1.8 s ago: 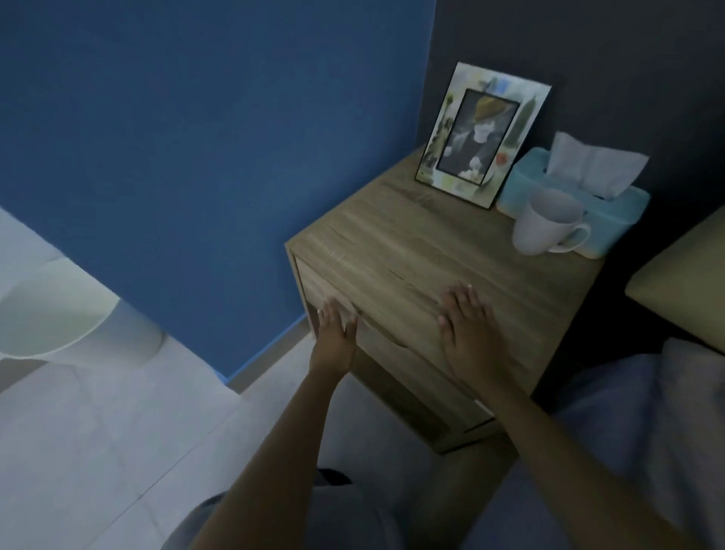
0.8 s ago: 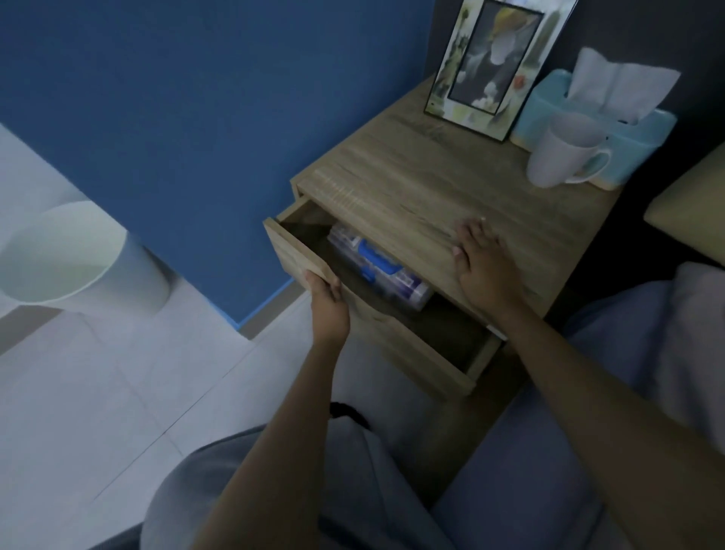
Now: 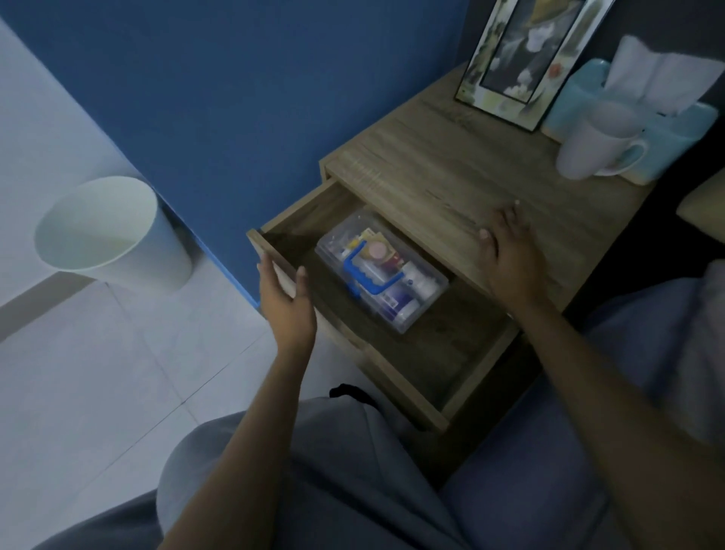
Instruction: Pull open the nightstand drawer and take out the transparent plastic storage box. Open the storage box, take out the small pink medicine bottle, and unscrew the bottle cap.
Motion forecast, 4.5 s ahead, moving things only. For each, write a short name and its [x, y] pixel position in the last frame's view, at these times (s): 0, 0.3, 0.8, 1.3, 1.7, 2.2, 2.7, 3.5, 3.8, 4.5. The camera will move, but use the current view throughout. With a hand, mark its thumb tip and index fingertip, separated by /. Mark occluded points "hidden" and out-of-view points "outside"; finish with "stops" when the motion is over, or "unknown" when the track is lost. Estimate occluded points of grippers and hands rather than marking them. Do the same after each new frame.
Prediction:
wooden nightstand drawer: [368, 315] [374, 292] stops
clear plastic storage box with blue handle: [381, 270] [381, 270] [381, 248] [353, 226] [408, 130] [460, 66] [483, 86] [483, 87] [477, 94] [488, 78]
left hand: [298, 268]/[267, 252] [342, 213]/[335, 213] [354, 216]/[348, 236] [309, 164]/[292, 198] [334, 109]/[328, 152] [398, 100]/[388, 136] [405, 90]/[391, 115] [461, 124]/[464, 177] [455, 146]/[468, 163] [395, 116]/[392, 114]
right hand: [488, 232]/[498, 212] [421, 297]/[432, 276] [419, 292]/[422, 290] [406, 266]/[400, 266] [479, 145]/[451, 161] [514, 93]/[500, 122] [517, 91]/[504, 122] [513, 94]/[503, 126] [513, 94]/[501, 126] [558, 103]/[516, 111]

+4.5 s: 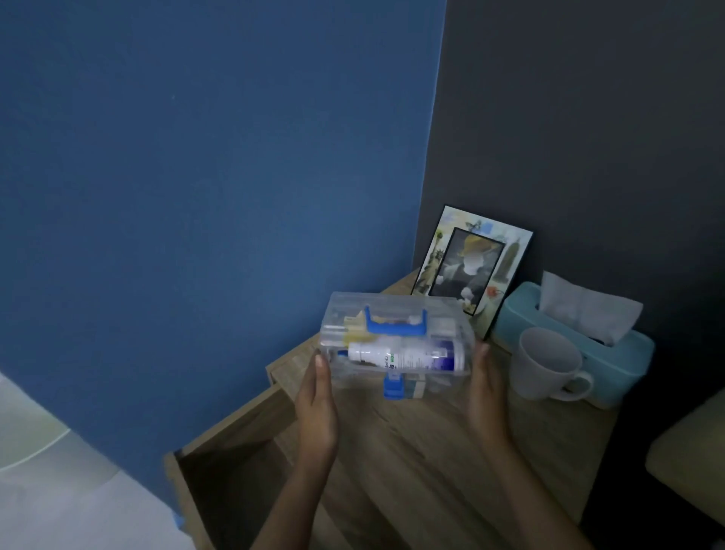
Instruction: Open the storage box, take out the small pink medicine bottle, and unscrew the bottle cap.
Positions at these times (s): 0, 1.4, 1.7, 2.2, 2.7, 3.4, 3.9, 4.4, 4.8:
small pink bottle cap: [389, 328] [389, 328] [389, 328] hidden hidden [427, 409] [435, 458] [430, 471] [433, 474]
small clear medicine bottle with pills: hidden hidden hidden hidden hidden [437, 411] [442, 465] [437, 474] [439, 477]
left hand: [321, 356]/[329, 340] [325, 353]/[328, 340] [341, 341]/[327, 325] [401, 323]/[385, 319] [393, 324]/[385, 322] [425, 412]/[431, 396] [439, 467]/[445, 446] [416, 458]/[433, 463] [429, 467]/[442, 463]
right hand: [483, 347]/[451, 340] [449, 291]/[439, 296] [450, 356]/[450, 333] [456, 361]/[459, 334] [455, 360]/[458, 336] [455, 406]/[442, 393] [444, 459]/[429, 448] [437, 469]/[428, 447] [442, 473]/[424, 457]

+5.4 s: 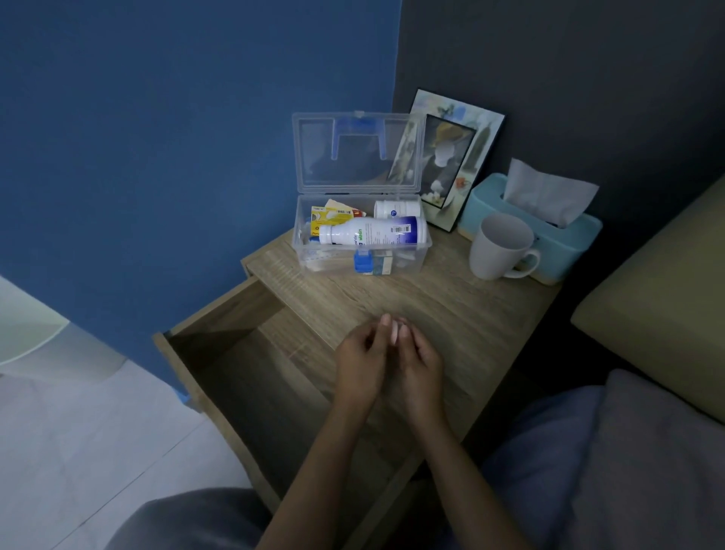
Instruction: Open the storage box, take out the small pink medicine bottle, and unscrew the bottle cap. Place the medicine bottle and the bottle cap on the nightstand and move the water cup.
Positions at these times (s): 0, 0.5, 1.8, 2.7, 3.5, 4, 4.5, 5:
small pink bottle cap: [393, 332] [397, 337] [389, 340] [389, 338] [404, 338] [404, 344] stops
small clear medicine bottle with pills: [399, 333] [402, 338] [396, 340] [405, 334] [430, 341] stops
left hand: [388, 318]/[404, 331] [393, 326]/[402, 329] [383, 320]/[394, 343] [388, 332]/[404, 329] [409, 344]/[407, 321] [405, 349]/[404, 322] [403, 351]/[388, 310] [402, 355]/[387, 315]
right hand: [401, 331]/[388, 320] [403, 331]/[393, 315] [400, 333]/[388, 316] [407, 337]/[407, 317] [424, 350]/[428, 321] [425, 356]/[426, 322] [473, 309]/[481, 293] [534, 233]/[535, 246]

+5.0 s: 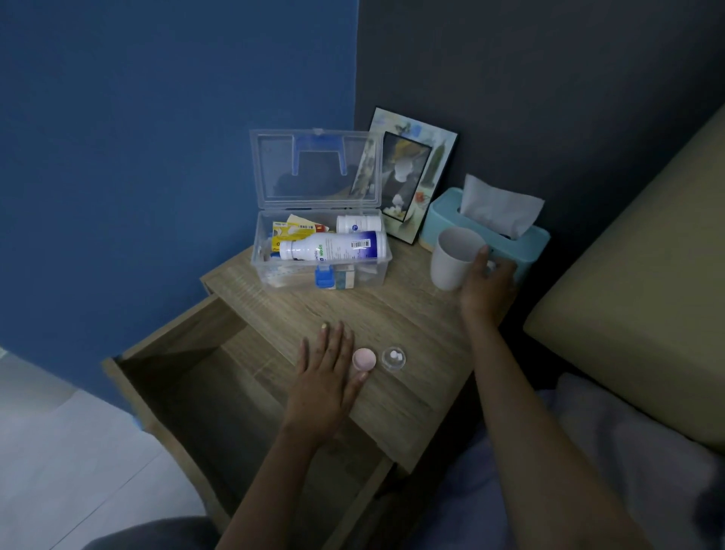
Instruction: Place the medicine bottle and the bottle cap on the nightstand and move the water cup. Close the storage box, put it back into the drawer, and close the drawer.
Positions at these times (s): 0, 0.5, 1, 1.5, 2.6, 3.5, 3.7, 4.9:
white mug: [457, 259] [454, 269] [436, 306] [442, 305] stops
left hand: [363, 370]/[350, 329] [364, 369]/[350, 332] [363, 370]/[350, 329] [349, 349]/[329, 308] [243, 227]/[261, 234] [310, 266]/[325, 290] [316, 266]/[334, 285] [279, 218]/[274, 231]
right hand: [486, 245]/[489, 257] [480, 264]/[481, 266] [464, 301]/[459, 311] [479, 287]/[489, 289] [393, 199]/[375, 211] [376, 230]/[380, 217] [376, 231]/[383, 218] [377, 230]/[379, 223]

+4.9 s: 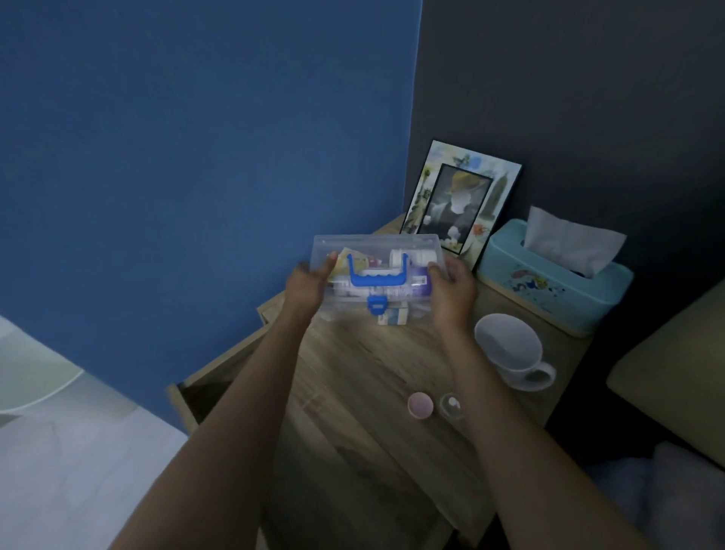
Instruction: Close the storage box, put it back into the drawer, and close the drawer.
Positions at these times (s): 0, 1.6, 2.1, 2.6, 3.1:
clear plastic storage box with blue handle: [377, 279] [264, 416] [286, 425] [298, 434] [291, 446]
left hand: [335, 253]/[328, 265] [224, 362]/[233, 349] [251, 381]/[255, 375] [262, 387]/[265, 378] [204, 394]/[187, 407]
right hand: [433, 266]/[435, 258] [313, 448]/[338, 436] unknown

